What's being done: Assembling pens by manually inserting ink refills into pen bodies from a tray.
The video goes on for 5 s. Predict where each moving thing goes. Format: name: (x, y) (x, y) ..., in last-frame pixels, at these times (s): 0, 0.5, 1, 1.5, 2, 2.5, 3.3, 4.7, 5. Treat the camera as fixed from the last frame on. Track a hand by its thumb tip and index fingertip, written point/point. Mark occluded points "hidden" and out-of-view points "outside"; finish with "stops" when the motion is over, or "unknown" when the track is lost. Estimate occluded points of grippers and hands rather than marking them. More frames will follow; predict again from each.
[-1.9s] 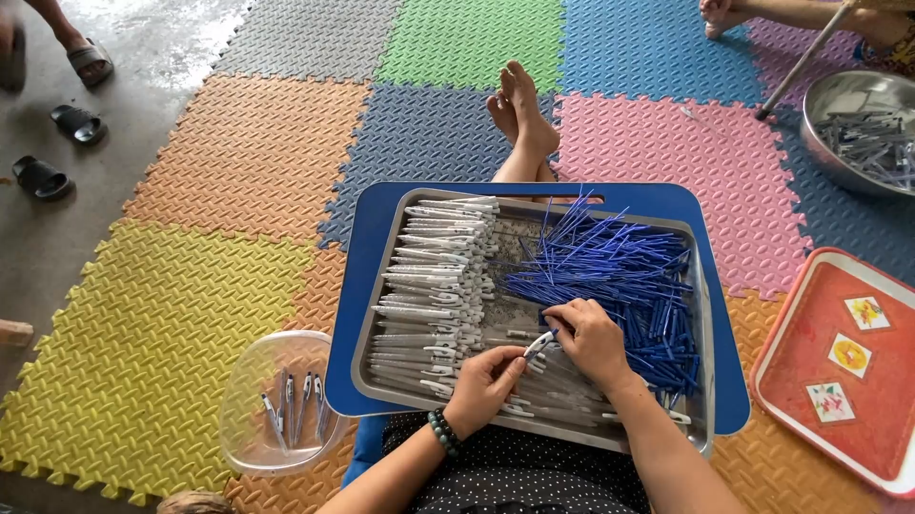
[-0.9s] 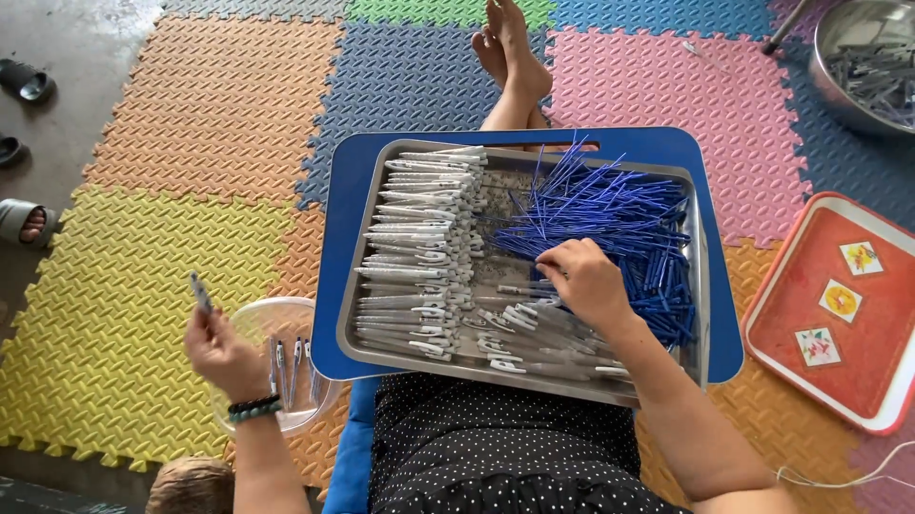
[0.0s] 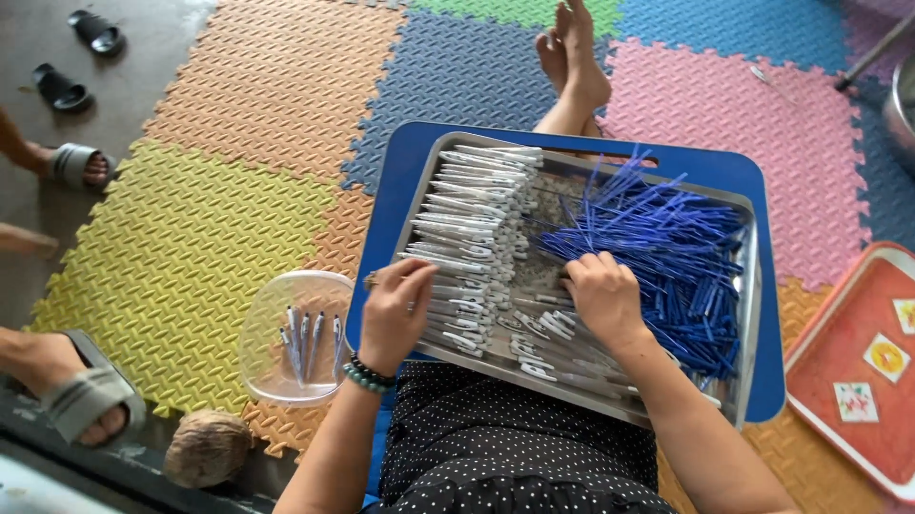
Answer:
white pen body: hidden hidden hidden hidden (584, 304) (570, 310) (550, 302) (546, 309) (540, 307)
blue ink refill: hidden hidden hidden hidden hidden hidden (615, 305) (649, 306) (679, 256)
left hand: (428, 282)/(438, 270) (429, 288)/(441, 272) (366, 272)/(376, 262) (548, 307)/(552, 305) (556, 307)/(565, 299) (546, 327)/(553, 316) (539, 322)/(547, 306) (541, 328)/(546, 306) (533, 324)/(539, 307)
right hand: (567, 283)/(573, 278) (572, 288)/(578, 282) (615, 298)/(612, 280) (640, 302)/(640, 287) (630, 295)/(635, 279) (600, 295)/(607, 287) (650, 321)/(650, 306) (691, 288)/(706, 252) (676, 254)/(712, 241)

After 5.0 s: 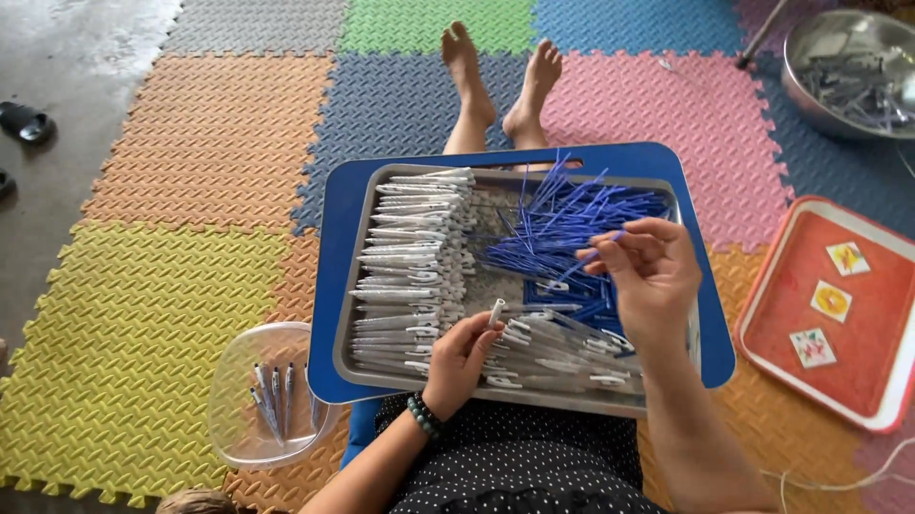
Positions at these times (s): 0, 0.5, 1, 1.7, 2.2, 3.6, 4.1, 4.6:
white pen body: (495, 314) (504, 322) (492, 319) (493, 314) (497, 311) (506, 313) (504, 319) (512, 322)
blue ink refill: (608, 246) (526, 289) hidden hidden hidden hidden hidden hidden
small blue pen plunger: hidden hidden hidden (649, 304) (579, 283) hidden (538, 289) (528, 303)
right hand: (604, 245)/(634, 227) (537, 271)/(551, 254) (652, 289)/(655, 287) (653, 317)/(646, 277) (576, 290)/(578, 252) outside/(878, 215) (543, 289)/(540, 286) (534, 302)/(528, 301)

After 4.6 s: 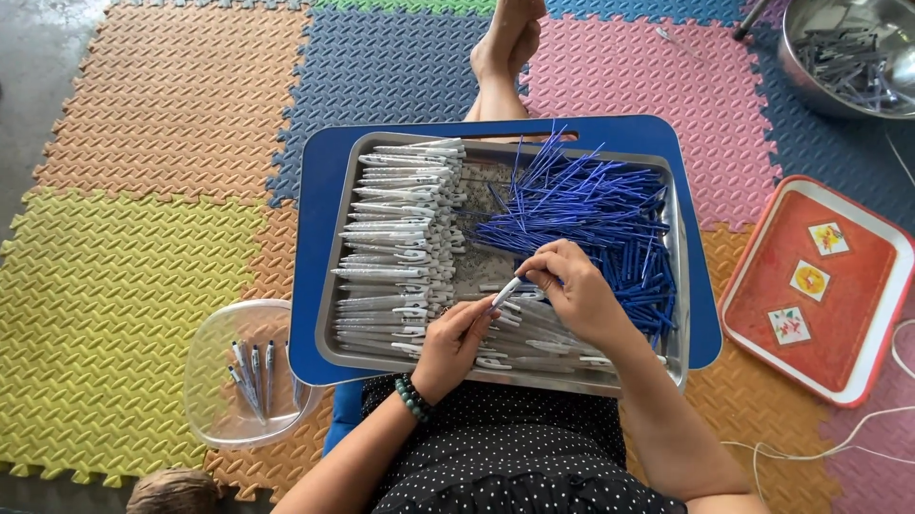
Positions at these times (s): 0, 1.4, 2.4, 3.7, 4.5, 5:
white pen body: (505, 294) (505, 290) (505, 288) (274, 391) stops
left hand: (488, 315)/(498, 294) (489, 314)/(496, 297) (490, 312)/(497, 297) (244, 338)/(226, 326) (502, 298)/(515, 284) (486, 284)/(495, 275)
right hand: (528, 274)/(522, 274) (533, 261)/(527, 264) (527, 272)/(520, 272) (501, 269)/(507, 267) (564, 247)/(562, 238) (560, 249)/(562, 240)

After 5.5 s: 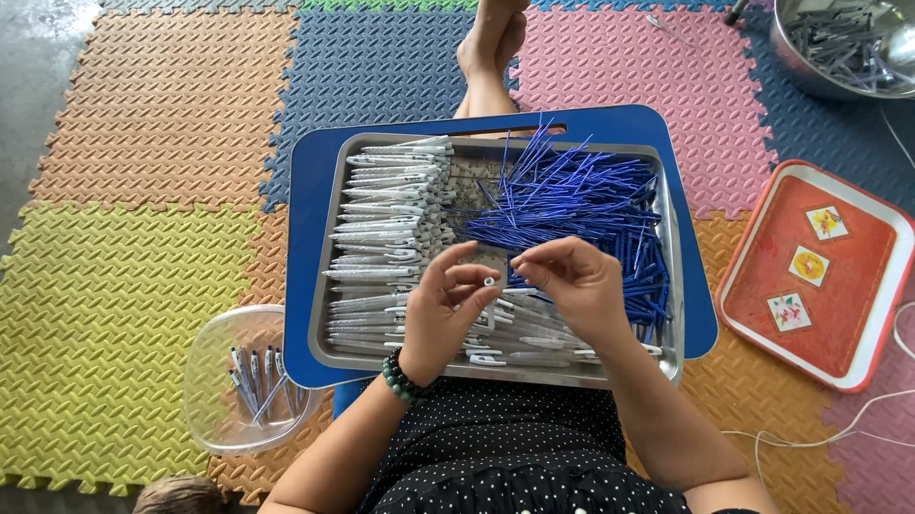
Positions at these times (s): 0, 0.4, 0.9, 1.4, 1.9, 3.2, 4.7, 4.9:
white pen body: (488, 283) (496, 301) (480, 295) (476, 288) (481, 281) (486, 284) (495, 294) (502, 294)
blue ink refill: hidden hidden hidden hidden (512, 209) (498, 267) hidden hidden
left hand: (498, 290)/(473, 243) (506, 308)/(487, 262) (489, 310)/(492, 288) (477, 310)/(474, 279) (474, 306)/(478, 279) (471, 309)/(480, 284) (479, 313)/(487, 293) (484, 314)/(493, 296)
right hand: (518, 271)/(524, 258) (499, 301)/(503, 293) (535, 232)/(532, 226) (509, 218)/(513, 214) (521, 239)/(515, 217) (519, 258)/(509, 243) (523, 280)/(520, 272) (526, 276)/(519, 273)

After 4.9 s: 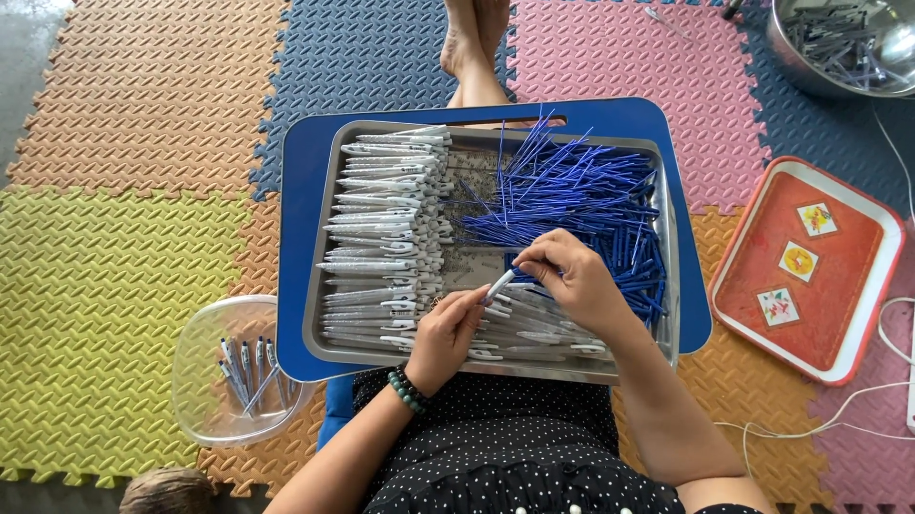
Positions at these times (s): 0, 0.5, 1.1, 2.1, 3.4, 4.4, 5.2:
left hand: (480, 305)/(489, 287) (480, 304)/(486, 292) (486, 302)/(492, 291) (484, 304)/(489, 293) (484, 308)/(490, 296) (222, 331)/(203, 314) (478, 308)/(487, 287)
right hand: (523, 266)/(516, 263) (529, 245)/(527, 241) (530, 263)/(524, 259) (518, 259)/(521, 274) (515, 254)/(532, 287) (530, 245)/(536, 243) (531, 248)/(528, 239)

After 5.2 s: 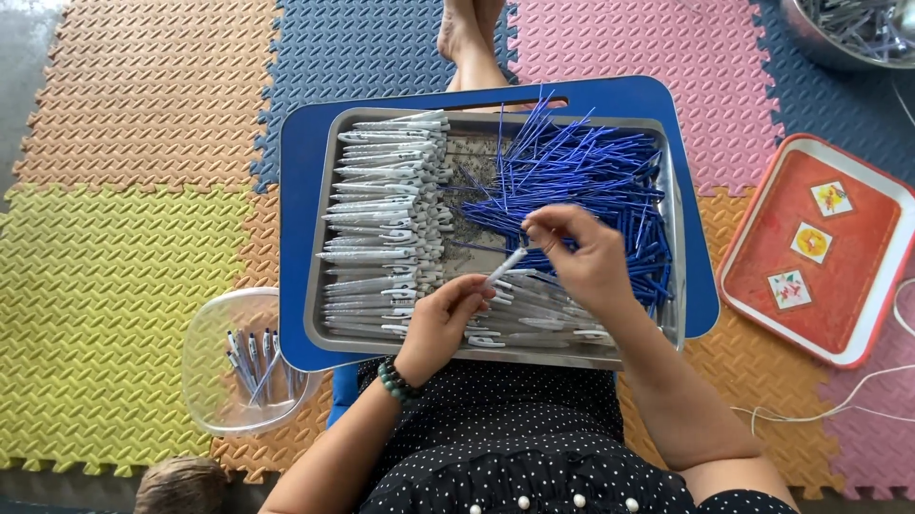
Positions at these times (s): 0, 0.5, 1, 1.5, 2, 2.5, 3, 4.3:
white pen body: (505, 267) (501, 273) (496, 277) (464, 281) (473, 265) (486, 275) (475, 280) (479, 278)
blue ink refill: hidden (481, 249) (481, 249) (477, 245) (525, 206) (505, 241) hidden hidden
left hand: (476, 296)/(485, 274) (475, 302)/(485, 282) (471, 305)/(481, 286) (472, 311)/(467, 294) (474, 303)/(472, 276) (482, 310)/(482, 281) (477, 303)/(475, 288) (471, 305)/(469, 290)
right hand: (527, 234)/(523, 225) (521, 258)/(523, 246) (515, 263)/(513, 257) (496, 255)/(497, 245) (520, 224)/(556, 151) (509, 248)/(530, 183) (604, 226)/(610, 220) (526, 251)/(528, 226)

